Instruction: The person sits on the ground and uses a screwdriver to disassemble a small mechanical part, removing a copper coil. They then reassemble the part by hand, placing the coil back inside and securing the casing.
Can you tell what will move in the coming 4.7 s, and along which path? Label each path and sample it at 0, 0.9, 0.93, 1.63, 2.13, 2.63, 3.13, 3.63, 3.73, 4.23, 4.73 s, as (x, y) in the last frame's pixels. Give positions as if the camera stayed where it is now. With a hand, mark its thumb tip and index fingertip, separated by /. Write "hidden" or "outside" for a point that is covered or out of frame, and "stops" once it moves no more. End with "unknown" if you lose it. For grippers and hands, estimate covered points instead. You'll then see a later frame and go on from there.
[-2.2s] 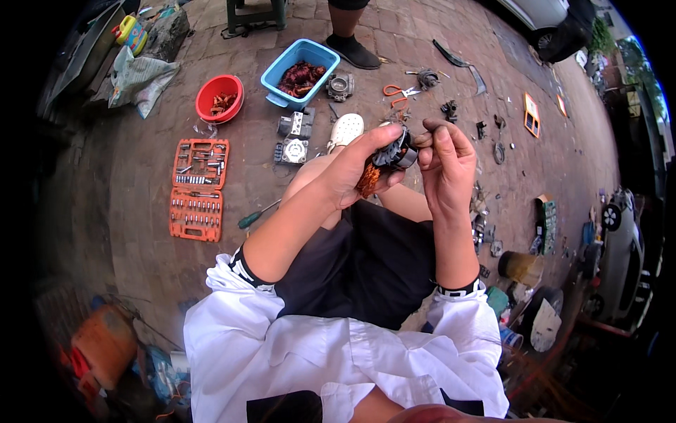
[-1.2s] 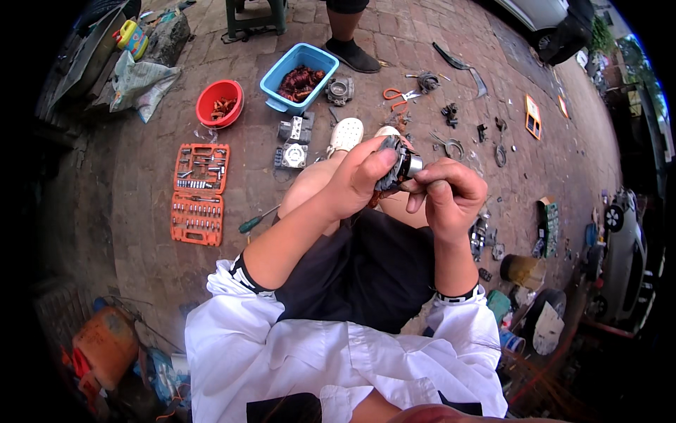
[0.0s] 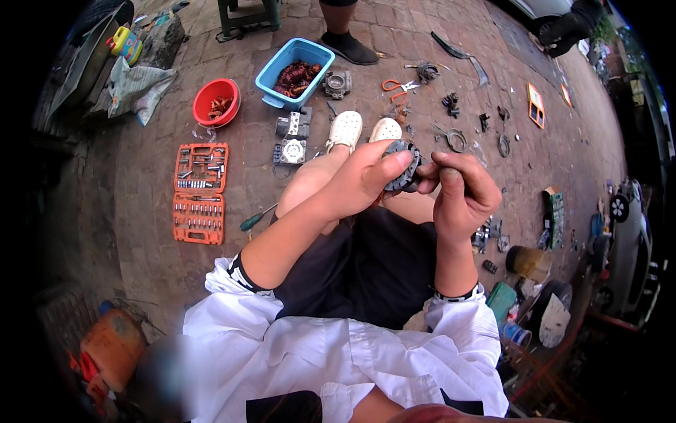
small black and silver motor assembly: (401, 167) (408, 179) (408, 180) (407, 184) (408, 172) (394, 147) (387, 136) (387, 128) (386, 128) (395, 133) (402, 125)
bundle of copper wire: hidden (372, 208) (371, 209) (371, 210) (375, 202) (367, 185) (365, 178) (363, 179) (363, 180) (371, 182) (371, 182)
left hand: (407, 154)/(414, 168) (405, 159)/(409, 183) (405, 160)/(409, 183) (410, 166)/(418, 186) (411, 151)/(414, 175) (389, 123)/(399, 163) (371, 112)/(388, 159) (364, 109)/(400, 155) (364, 110)/(399, 157) (374, 114)/(403, 150) (371, 116)/(407, 151)
right hand: (445, 166)/(436, 153) (444, 132)/(432, 122) (442, 132)/(430, 122) (416, 132)/(405, 125) (456, 139)/(448, 126) (450, 120)/(449, 98) (403, 144)/(400, 115) (397, 146)/(399, 112) (397, 146)/(401, 110) (405, 154)/(407, 114) (419, 141)/(413, 114)

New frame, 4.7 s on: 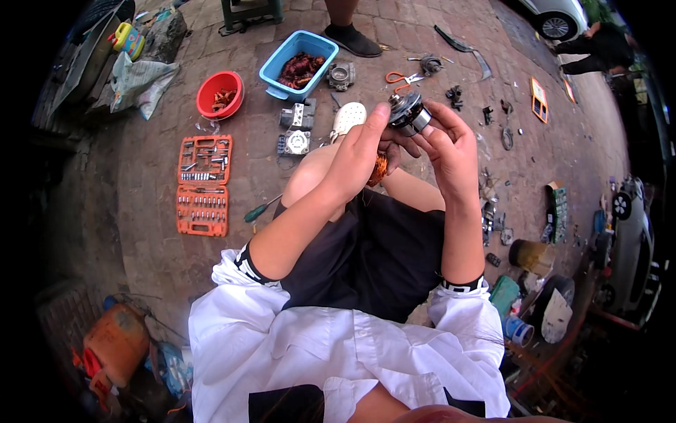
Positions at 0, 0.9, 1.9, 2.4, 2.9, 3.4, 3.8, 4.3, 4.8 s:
small black and silver motor assembly: (408, 113) (413, 112) (388, 143) (388, 148) (372, 146) (374, 147) (378, 133) (391, 133) (402, 140)
bundle of copper wire: (377, 169) (383, 174) (369, 176) (369, 177) (363, 183) (375, 183) (380, 178) (385, 175) (405, 173)
left hand: (378, 103)/(413, 139) (400, 131)/(411, 151) (360, 102)/(405, 137) (373, 122)/(401, 122) (335, 109)/(399, 135) (327, 104)/(391, 150) (382, 126)/(380, 130) (401, 119)/(392, 127) (401, 113)/(403, 135)
right hand: (424, 129)/(419, 103) (436, 127)/(423, 102) (411, 162)/(407, 118) (413, 161)/(405, 123) (397, 169)/(397, 124) (435, 160)/(443, 123) (441, 216)/(439, 215) (375, 237)/(377, 238) (356, 207)/(365, 213)

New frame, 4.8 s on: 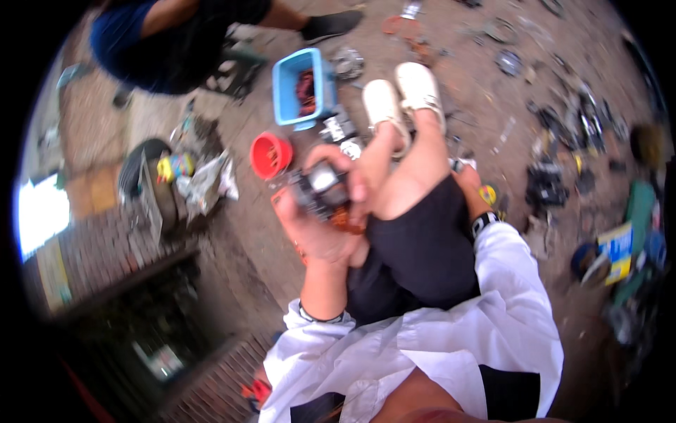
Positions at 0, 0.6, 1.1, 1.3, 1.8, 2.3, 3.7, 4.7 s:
small black and silver motor assembly: (321, 188) (320, 207) (341, 183) (340, 190) (330, 199) (324, 207) (297, 208) (305, 200)
bundle of copper wire: (346, 220) (334, 243) (348, 224) (346, 230) (340, 235) (339, 242) (325, 235) (329, 232)
green-handled screwdriver: hidden (487, 163) (457, 206) (450, 217) (431, 239) (421, 256) (358, 280) (378, 264)
left hand: (277, 187)/(338, 164) (275, 206)/(349, 183) (303, 167)/(360, 164) (299, 171)/(363, 173) (283, 184)/(356, 183) (276, 192)/(352, 194) (255, 198)/(317, 190) (266, 186)/(328, 185)
right hand: (449, 171)/(462, 171) (494, 164)/(489, 159) (463, 215)/(471, 196) (454, 222)/(462, 203) (434, 251)/(446, 232) (425, 268)/(434, 250) (365, 288)/(379, 297) (378, 279)/(390, 271)

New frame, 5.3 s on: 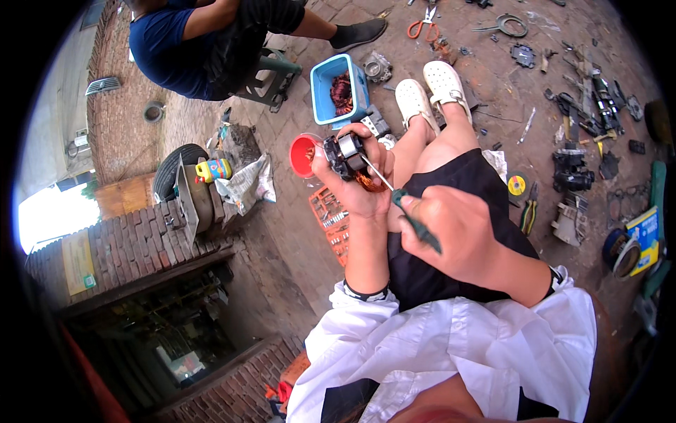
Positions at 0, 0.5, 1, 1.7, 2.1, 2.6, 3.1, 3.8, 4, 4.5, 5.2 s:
small black and silver motor assembly: (345, 154) (340, 150) (338, 153) (322, 154) (342, 146) (376, 133) (402, 125) (385, 134) (395, 126) (375, 125) (332, 141)
bundle of copper wire: (369, 182) (366, 175) (368, 178) (353, 174) (368, 176) (395, 166) (409, 163) (393, 166) (403, 163) (387, 158) (353, 168)
green-handled screwdriver: (407, 206) (391, 191) (410, 185) (385, 203) (404, 130) (416, 117) (449, 106) (544, 126) hidden hidden hidden
left hand: (309, 149)/(366, 132) (307, 150)/(360, 126) (304, 151)/(355, 131) (294, 157)/(331, 119) (306, 140)/(360, 119) (342, 119)/(387, 119) (373, 112)/(406, 117) (359, 113)/(399, 128) (369, 108)/(403, 130) (349, 116)/(374, 121) (309, 138)/(339, 137)
right hand: (406, 219)/(418, 209) (399, 206)/(403, 207) (407, 202)/(405, 173) (382, 202)/(370, 172) (404, 166)/(387, 140) (403, 151)/(406, 137) (434, 124)/(436, 115) (538, 125)/(547, 113) (484, 113)/(487, 87) (382, 127)/(371, 119) (363, 177)/(369, 171)

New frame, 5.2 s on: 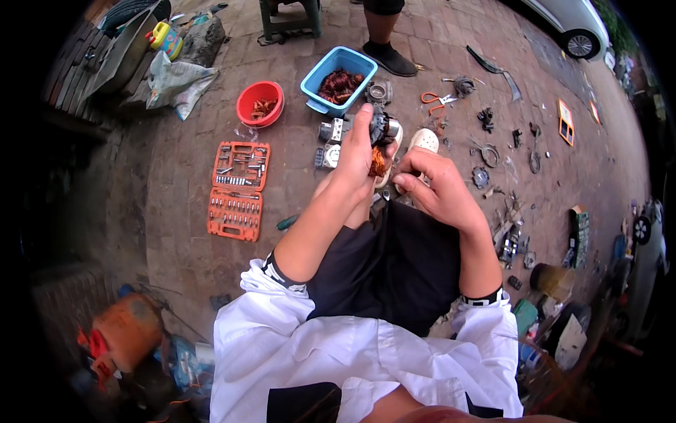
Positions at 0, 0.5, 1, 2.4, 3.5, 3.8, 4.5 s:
small black and silver motor assembly: (382, 127) (414, 147) (399, 137) (431, 119) (455, 124) (455, 128) (466, 129)
bundle of copper wire: (377, 162) (394, 180) (387, 170) (413, 125) (436, 129) (432, 127) (442, 146)
left hand: (367, 105)/(389, 130) (406, 121)/(418, 152) (386, 111)/(404, 149) (437, 97)/(442, 101) (459, 96)/(467, 100) (452, 94)/(459, 96) (467, 112)/(477, 118)
right hand: (399, 180)/(404, 179) (489, 136)/(471, 129) (444, 143)/(447, 139) (455, 120)/(481, 100) (450, 129)/(445, 110) (446, 138)/(452, 117) (448, 134)/(458, 125)

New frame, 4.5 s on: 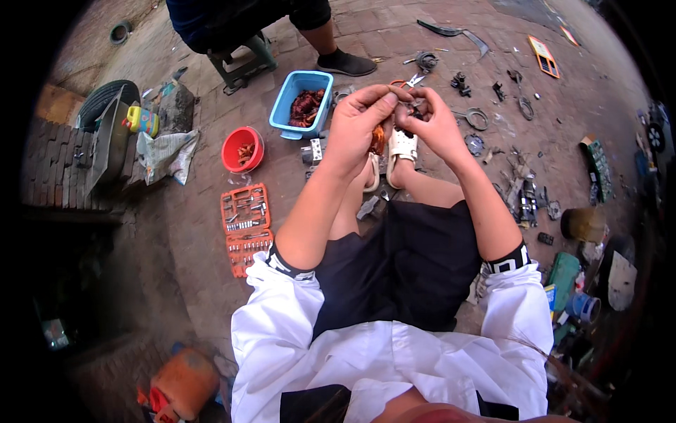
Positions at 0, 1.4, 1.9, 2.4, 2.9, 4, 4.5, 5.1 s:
small black and silver motor assembly: (415, 108) (406, 119) (426, 106) (388, 155) hidden hidden hidden hidden
bundle of copper wire: (378, 139) (334, 130) (332, 127) (301, 116) (326, 110) (347, 100) (361, 107) (356, 110)
left hand: (390, 95)/(405, 95) (330, 83)/(345, 81) (327, 83)/(341, 80) (282, 80)/(291, 76) (304, 75)/(312, 71) (330, 74)/(337, 68) (316, 73)/(329, 69) (334, 71)/(347, 69)
right hand: (396, 120)/(409, 106) (392, 128)/(411, 119) (417, 101)/(427, 105) (399, 172)/(381, 143) (349, 134)/(348, 110) (353, 112)/(350, 106) (361, 124)/(361, 114) (366, 110)/(360, 110)

